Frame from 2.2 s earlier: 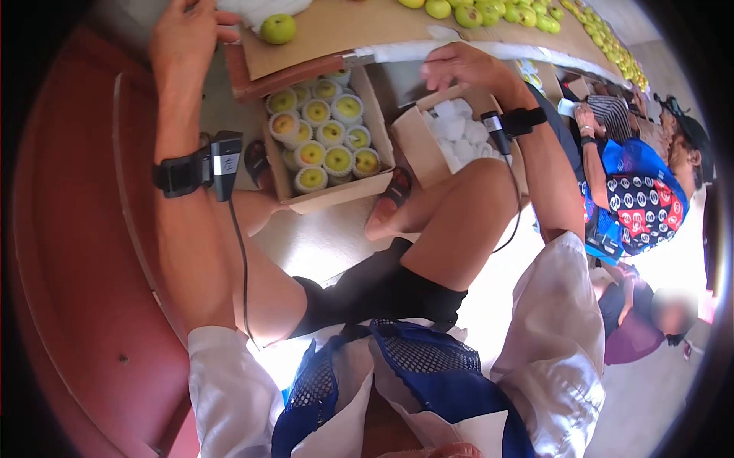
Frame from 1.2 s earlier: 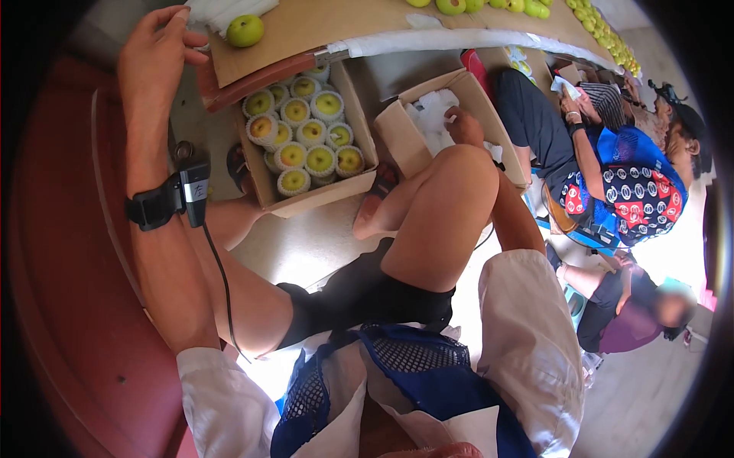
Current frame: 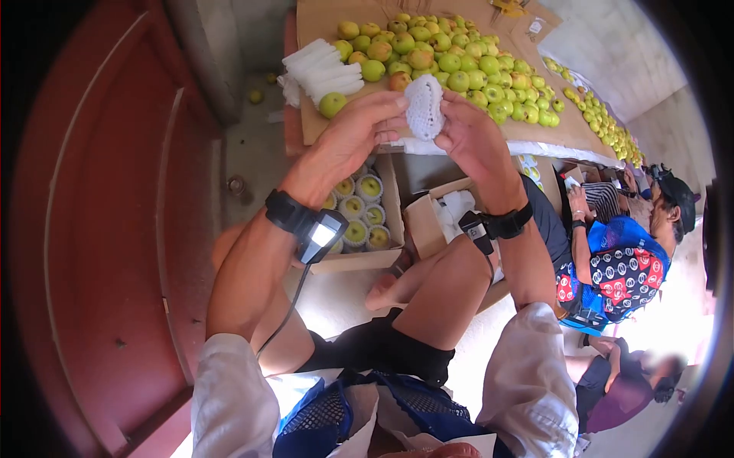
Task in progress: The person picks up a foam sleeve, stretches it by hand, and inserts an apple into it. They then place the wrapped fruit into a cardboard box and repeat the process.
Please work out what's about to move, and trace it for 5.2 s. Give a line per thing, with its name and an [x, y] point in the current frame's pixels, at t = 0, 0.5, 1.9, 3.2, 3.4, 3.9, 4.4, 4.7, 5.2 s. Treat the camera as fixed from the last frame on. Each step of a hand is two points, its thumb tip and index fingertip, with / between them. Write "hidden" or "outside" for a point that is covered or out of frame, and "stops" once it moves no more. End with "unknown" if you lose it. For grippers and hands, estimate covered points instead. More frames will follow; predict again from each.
white foam net sleeve: [424, 106] [398, 99] [377, 113] [427, 113] [428, 108] [401, 111] [408, 125] [400, 126] [383, 128]
left hand: [402, 99]/[413, 98] [383, 102]/[390, 95] [368, 84]/[370, 96] [406, 124]/[414, 101] [401, 126]/[393, 100] [396, 108]/[395, 96] [408, 133]/[410, 109] [405, 134]/[410, 114] [382, 102]/[387, 98]
right hand: [444, 101]/[427, 91] [421, 98]/[413, 83] [399, 124]/[399, 115] [447, 121]/[433, 109] [451, 123]/[441, 113] [424, 131]/[418, 124] [417, 127]/[426, 121] [413, 140]/[418, 126] [400, 137]/[402, 124]

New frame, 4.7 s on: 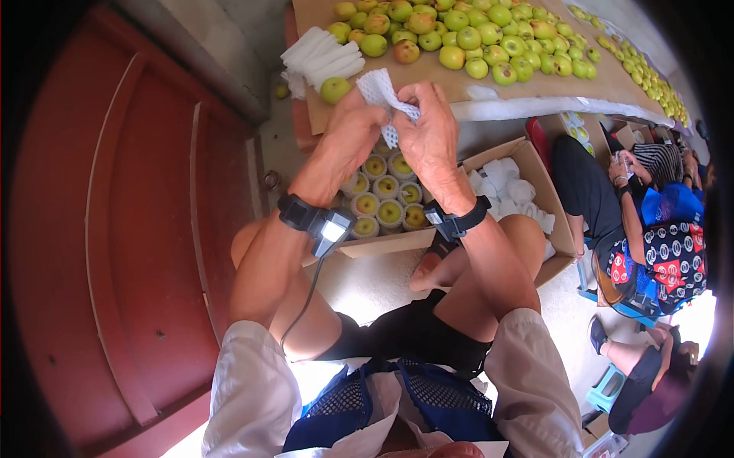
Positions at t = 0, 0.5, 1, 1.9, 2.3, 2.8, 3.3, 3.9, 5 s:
white foam net sleeve: [384, 101] [365, 107] [380, 111] [365, 132] [364, 116] [373, 133] [368, 118] [376, 118] [387, 118]
left hand: [390, 109]/[395, 85] [358, 80]/[370, 73] [378, 82]/[395, 86] [346, 67]/[355, 81] [346, 61]/[357, 71] [351, 63]/[357, 75] [347, 69]/[364, 72] [367, 114]/[378, 89] [382, 113]/[385, 97]
right hand: [403, 113]/[405, 96] [378, 114]/[386, 98] [377, 132]/[369, 136] [361, 146]/[362, 149] [367, 136]/[360, 152] [365, 141]/[360, 155] [371, 139]/[390, 122] [401, 129]/[395, 126] [411, 122]/[406, 115]

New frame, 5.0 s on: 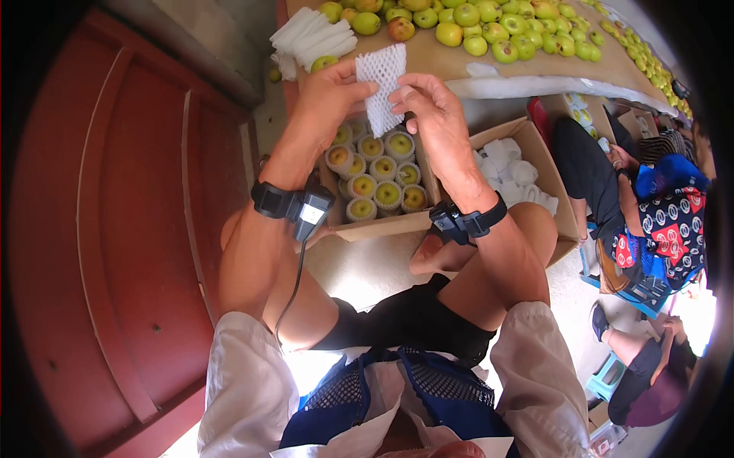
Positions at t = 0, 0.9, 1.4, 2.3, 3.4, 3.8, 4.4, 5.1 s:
white foam net sleeve: [382, 87] [412, 86] [412, 80] [397, 78] [406, 77] [402, 83] [409, 82] [403, 88]
left hand: [376, 82]/[379, 67] [384, 100]/[403, 76] [407, 93]/[401, 65] [376, 57]/[396, 60] [377, 59]/[397, 57] [380, 61]/[399, 60] [381, 62]/[381, 66] [380, 86]/[383, 70]
right hand: [407, 89]/[401, 84] [423, 88]/[409, 80] [423, 93]/[423, 77] [428, 74]/[412, 76] [441, 72]/[423, 68] [426, 82]/[423, 80] [435, 73]/[430, 74] [421, 70]/[413, 72]

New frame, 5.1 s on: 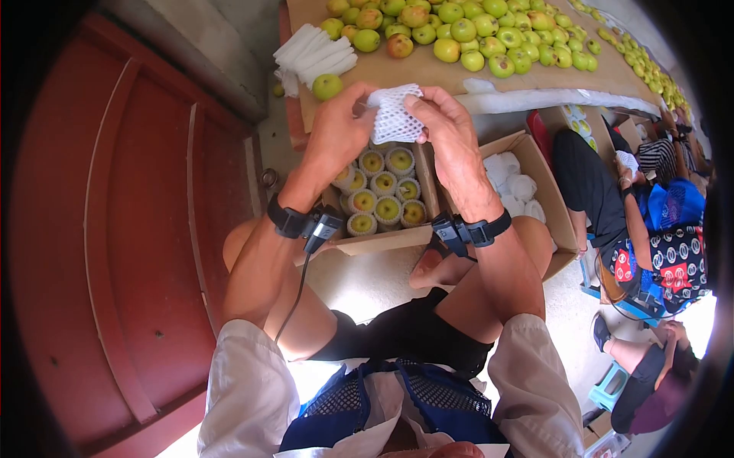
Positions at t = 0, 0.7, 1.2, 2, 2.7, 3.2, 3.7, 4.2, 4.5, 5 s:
white foam net sleeve: [396, 113] [358, 103] [356, 100] [380, 103] [386, 111] [389, 120] [335, 77] [264, 64] stops
yellow-red apple: [414, 16] [414, 16] [414, 16] [414, 16] [414, 16] [414, 16] [414, 16] [414, 16] [411, 15] [393, 20]
left hand: [374, 111]/[377, 94] [355, 94]/[355, 77] [355, 91]/[354, 74] [357, 103]/[360, 90] [341, 87]/[368, 88] [353, 100]/[383, 96] [300, 67]/[323, 51] [233, 68]/[254, 49] [230, 67]/[251, 48] [228, 67]/[247, 48]
right hand: [412, 96]/[405, 98] [390, 108]/[384, 96] [393, 101]/[379, 105] [404, 98]/[396, 89] [408, 92]/[390, 91] [407, 91]/[383, 89] [398, 68]/[384, 71] [407, 18]/[431, 1] [400, 20]/outside [406, 8]/[393, 14]

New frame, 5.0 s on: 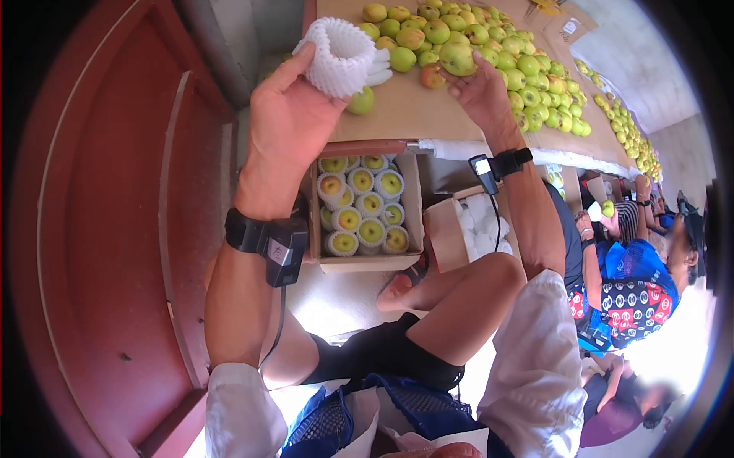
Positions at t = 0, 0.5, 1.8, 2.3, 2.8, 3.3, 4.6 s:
white foam net sleeve: [338, 57] [357, 58] [443, 120] [444, 133] [455, 142] [464, 117] [434, 121]
yellow-red apple: [456, 58] [441, 110] hidden [452, 137] [452, 137] [452, 137] [446, 121]
left hand: [302, 46]/[327, 32] [322, 45]/[343, 32] [423, 99]/[441, 97] [434, 117]/[453, 115] [441, 125]/[454, 122] [455, 93]/[462, 95] [419, 99]/[410, 104]
right hand: [476, 54]/[455, 51] [437, 115]/[451, 91] [471, 102]/[435, 103] [479, 111]/[452, 107] [484, 117]/[461, 120] [489, 104]/[475, 99] [451, 100]/[450, 107]

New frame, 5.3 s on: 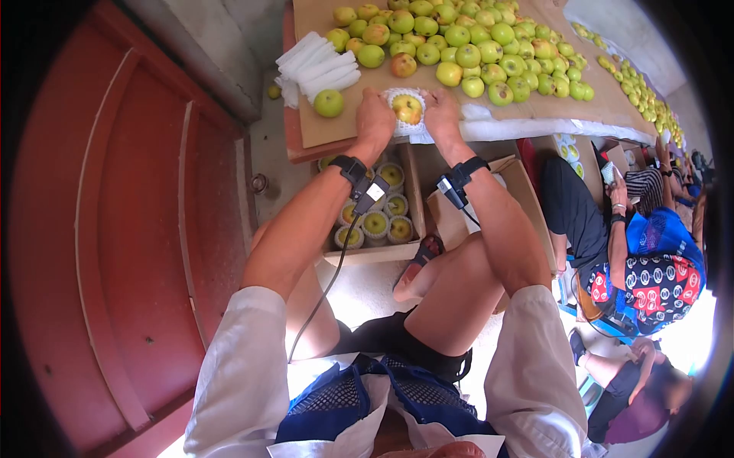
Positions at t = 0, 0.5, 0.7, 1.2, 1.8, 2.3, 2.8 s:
white foam net sleeve: [407, 112] [406, 103] [403, 94] [388, 85] [377, 82] [375, 84] [372, 112]
yellow-red apple: [407, 109] [405, 101] [401, 90] [380, 84] [367, 80] [366, 81] [361, 111]
left hand: [385, 95]/[378, 98] [378, 89]/[374, 91] [371, 79]/[370, 81] [351, 74]/[364, 77] [333, 71]/[345, 72] [335, 71]/[348, 74] [334, 70]/[356, 80]
right hand: [422, 91]/[428, 95] [424, 82]/[424, 86] [425, 70]/[424, 74] [409, 54]/[410, 58] [401, 52]/[399, 54] [406, 60]/[406, 63] [405, 110]/[393, 88]

